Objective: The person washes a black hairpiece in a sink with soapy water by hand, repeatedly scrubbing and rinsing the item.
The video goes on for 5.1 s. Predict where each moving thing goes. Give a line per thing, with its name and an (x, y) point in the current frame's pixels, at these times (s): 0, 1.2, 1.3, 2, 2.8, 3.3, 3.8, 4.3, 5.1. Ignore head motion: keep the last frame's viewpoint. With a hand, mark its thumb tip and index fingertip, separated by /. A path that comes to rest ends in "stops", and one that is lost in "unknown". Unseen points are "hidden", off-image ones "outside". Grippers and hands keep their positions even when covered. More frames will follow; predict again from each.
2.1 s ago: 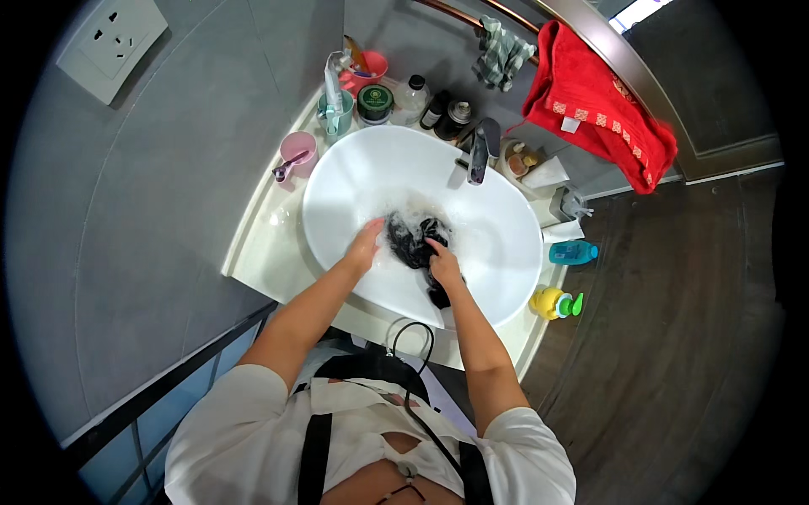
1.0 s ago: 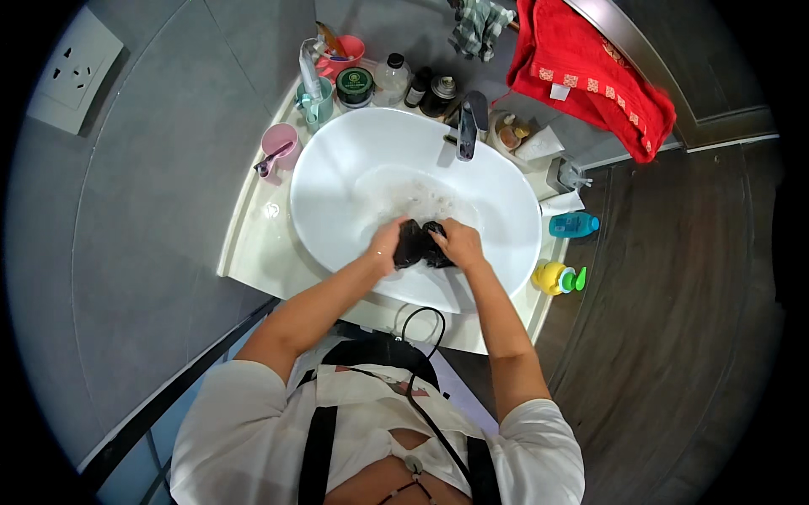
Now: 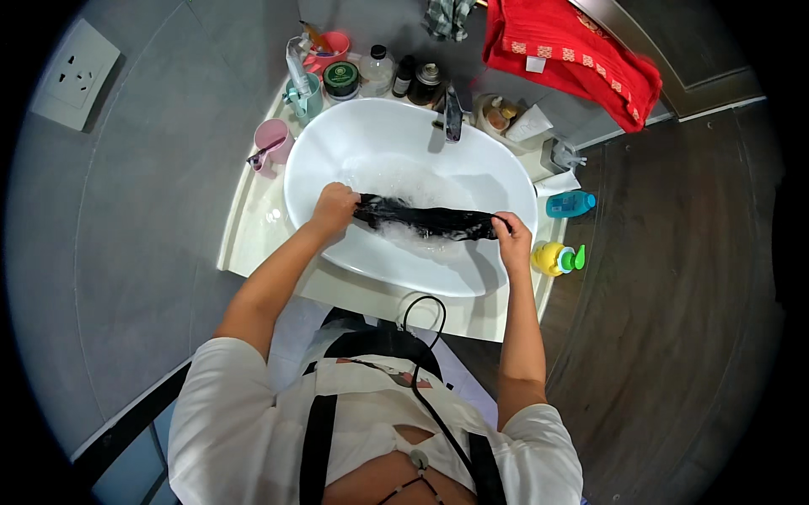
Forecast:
black fabric hairpiece: (425, 220) (423, 218) (425, 218) (420, 211) (406, 213) (393, 213) (421, 210) (411, 209) (393, 208)
left hand: (353, 208)/(357, 204) (382, 207)/(371, 206) (378, 203)/(369, 203) (363, 212)/(363, 211) (375, 200)/(384, 203) (390, 170)/(398, 180) (387, 184)/(392, 191) (375, 199)/(378, 195) (367, 198)/(362, 199)
right hand: (496, 221)/(494, 218) (478, 224)/(498, 208) (490, 224)/(505, 208) (429, 225)/(421, 209) (417, 224)/(415, 197) (386, 209)/(393, 203) (452, 204)/(458, 197) (433, 209)/(435, 208) (435, 216)/(432, 208)

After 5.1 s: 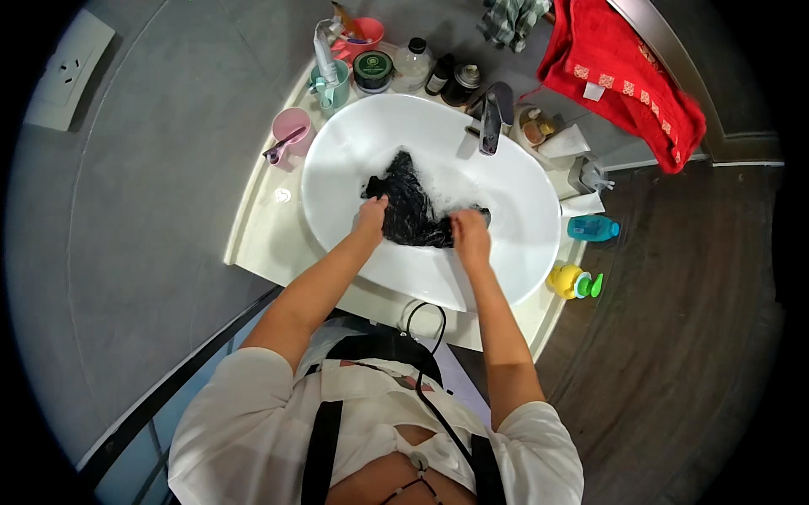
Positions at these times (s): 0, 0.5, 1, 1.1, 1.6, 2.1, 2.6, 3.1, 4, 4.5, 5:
black fabric hairpiece: (413, 212) (420, 213) (471, 165) (464, 168) (441, 222) (441, 224) (431, 226) (415, 208) (423, 212) (434, 208) (420, 218)
left hand: (387, 198)/(381, 198) (375, 177)/(382, 176) (390, 119)/(393, 113) (390, 134)/(391, 129) (380, 204)/(373, 200) (392, 209)/(385, 189) (404, 203)/(407, 203) (418, 172)/(424, 184) (368, 173)/(374, 174) (372, 185)/(379, 189) (406, 194)/(415, 203)
right hand: (457, 226)/(454, 217) (497, 230)/(495, 221) (572, 210)/(572, 202) (558, 223)/(556, 213) (464, 245)/(468, 236) (455, 233)/(460, 216) (452, 227)/(445, 204) (418, 223)/(420, 204) (426, 235)/(420, 207) (438, 220)/(440, 199) (438, 235)/(428, 228)

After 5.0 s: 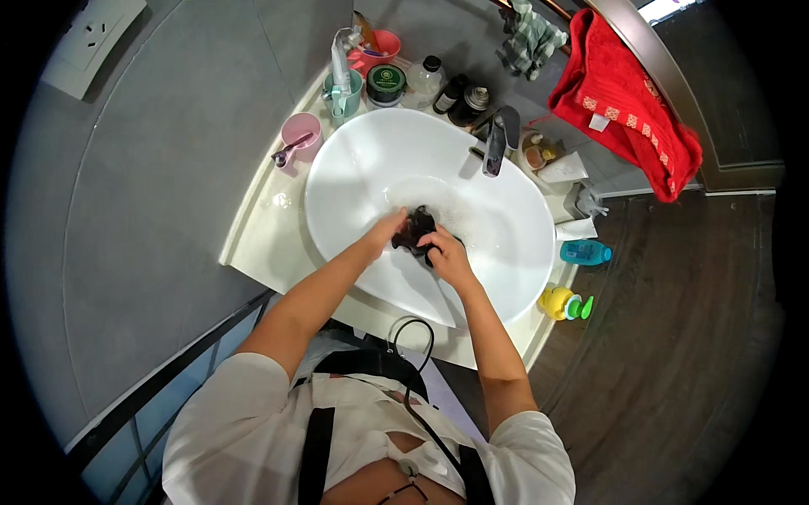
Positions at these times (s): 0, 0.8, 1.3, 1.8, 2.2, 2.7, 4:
black fabric hairpiece: (418, 234) (423, 237) (421, 239) (417, 240) (444, 235) (447, 239) (426, 234)
left hand: (406, 209)/(413, 219) (391, 192)/(379, 200) (406, 229)/(401, 223) (400, 217)/(390, 212) (399, 194)/(388, 191) (408, 200)/(409, 185) (403, 213)/(411, 217)
right hand: (436, 252)/(426, 244) (463, 262)/(466, 238) (488, 263)/(487, 254) (473, 262)/(473, 252) (507, 253)/(500, 253) (502, 267)/(511, 250) (430, 248)/(431, 221)

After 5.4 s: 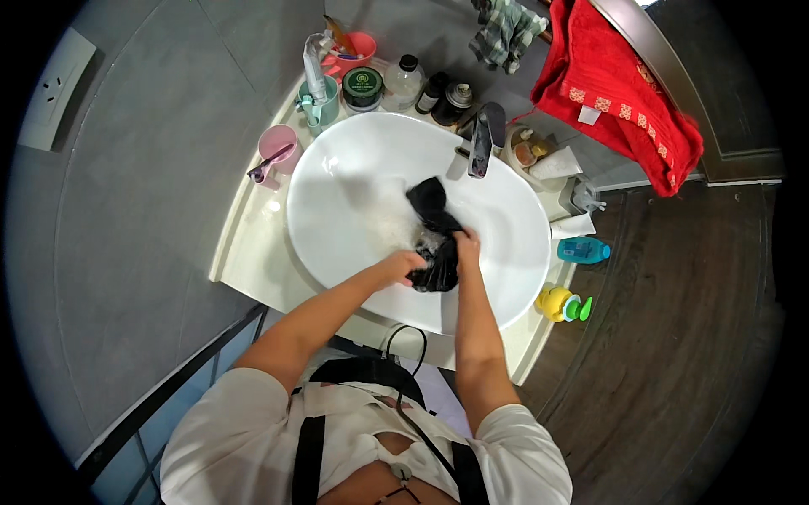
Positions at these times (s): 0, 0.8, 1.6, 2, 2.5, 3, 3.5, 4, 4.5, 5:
black fabric hairpiece: (437, 236) (411, 235) (407, 238) (417, 234) (413, 225) (421, 230) (418, 231) (413, 233) (400, 246) (427, 236)
left hand: (418, 267)/(425, 264) (389, 209)/(401, 206) (411, 208)/(421, 223) (409, 203)/(427, 215) (380, 182)/(402, 196) (376, 206)/(372, 190) (402, 239)/(402, 211) (384, 241)/(384, 211) (404, 198)/(418, 209) (415, 201)/(421, 210)
right hand: (456, 234)/(461, 230) (411, 234)/(423, 214) (426, 220)/(425, 221) (444, 249)/(448, 244) (457, 253)/(458, 247) (477, 244)/(484, 231) (434, 248)/(450, 228) (419, 263)/(435, 242) (401, 267)/(402, 243) (436, 222)/(459, 213)

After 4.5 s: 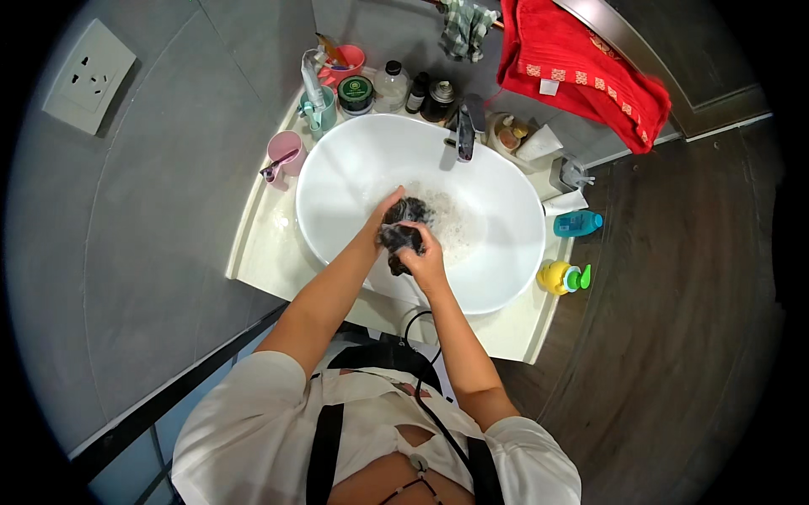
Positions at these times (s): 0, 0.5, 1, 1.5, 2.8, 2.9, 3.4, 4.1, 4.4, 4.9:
black fabric hairpiece: (402, 231) (427, 220) (435, 224) (433, 225) (423, 221) (421, 223) (400, 240) (430, 241) (426, 212) (417, 228)
left hand: (402, 189)/(416, 198) (413, 189)/(419, 197) (417, 191)/(418, 197) (394, 178)/(387, 192) (381, 220)/(382, 214) (387, 223)/(390, 218) (397, 201)/(411, 209) (378, 209)/(389, 215) (367, 212)/(371, 217) (376, 216)/(378, 220)
right hand: (404, 247)/(403, 227) (432, 205)/(453, 196) (468, 207)/(465, 207) (481, 233)/(480, 228) (434, 242)/(434, 220) (433, 248)/(427, 229) (395, 266)/(394, 241) (455, 230)/(453, 237) (445, 230)/(457, 219) (434, 239)/(439, 233)

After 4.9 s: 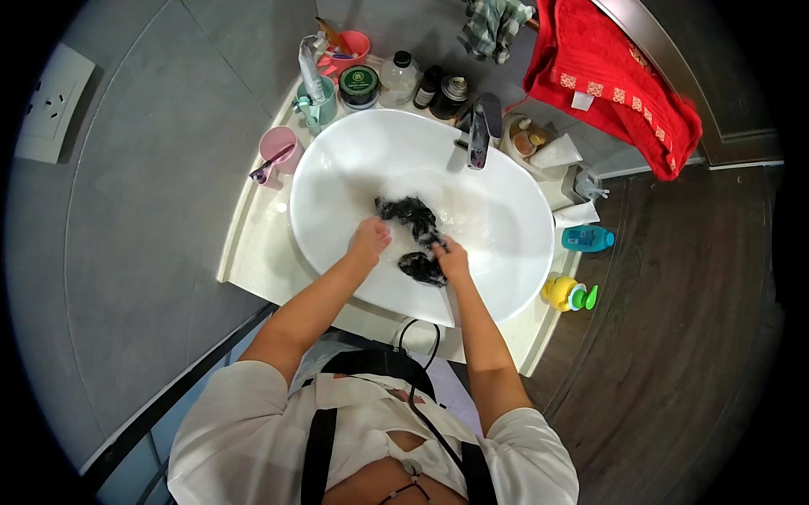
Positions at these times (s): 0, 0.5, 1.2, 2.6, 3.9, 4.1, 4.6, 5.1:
black fabric hairpiece: (420, 230) (405, 236) (426, 212) (429, 196) (420, 199) (432, 203) (427, 221) (432, 215)
left hand: (377, 216)/(379, 219) (392, 186)/(406, 199) (375, 177)/(378, 181) (307, 136)/(319, 140) (292, 146)/(300, 148) (306, 142)/(313, 147) (400, 232)/(407, 203) (398, 203)/(401, 196)
right hand: (437, 243)/(443, 236) (408, 235)/(412, 216) (469, 235)/(471, 217) (542, 235)/(545, 235) (553, 230)/(551, 229) (545, 243)/(544, 245) (439, 238)/(449, 214) (447, 234)/(461, 211)

